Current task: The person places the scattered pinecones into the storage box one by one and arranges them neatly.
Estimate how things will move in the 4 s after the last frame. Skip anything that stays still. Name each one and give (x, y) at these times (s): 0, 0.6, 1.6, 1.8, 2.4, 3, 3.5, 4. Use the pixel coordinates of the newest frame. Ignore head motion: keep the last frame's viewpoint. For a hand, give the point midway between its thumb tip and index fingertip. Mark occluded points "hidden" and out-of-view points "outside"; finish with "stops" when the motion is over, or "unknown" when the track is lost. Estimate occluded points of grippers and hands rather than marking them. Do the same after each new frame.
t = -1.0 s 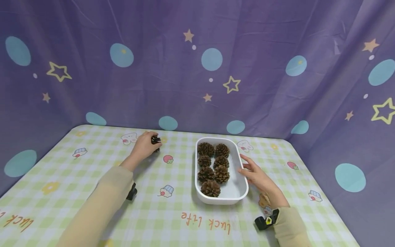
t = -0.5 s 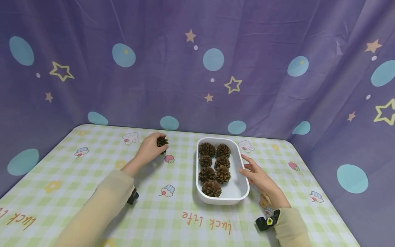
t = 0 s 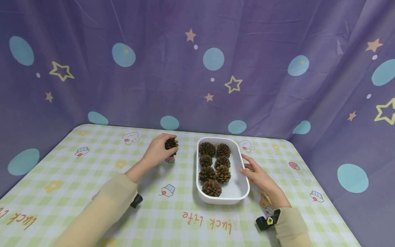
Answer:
brown pinecone: (172, 145) (184, 150) (211, 166) (219, 171) (231, 181) (232, 185) (232, 189) (234, 189)
left hand: (171, 142) (185, 146) (214, 165) (221, 170) (233, 179) (232, 186) (231, 189) (227, 184)

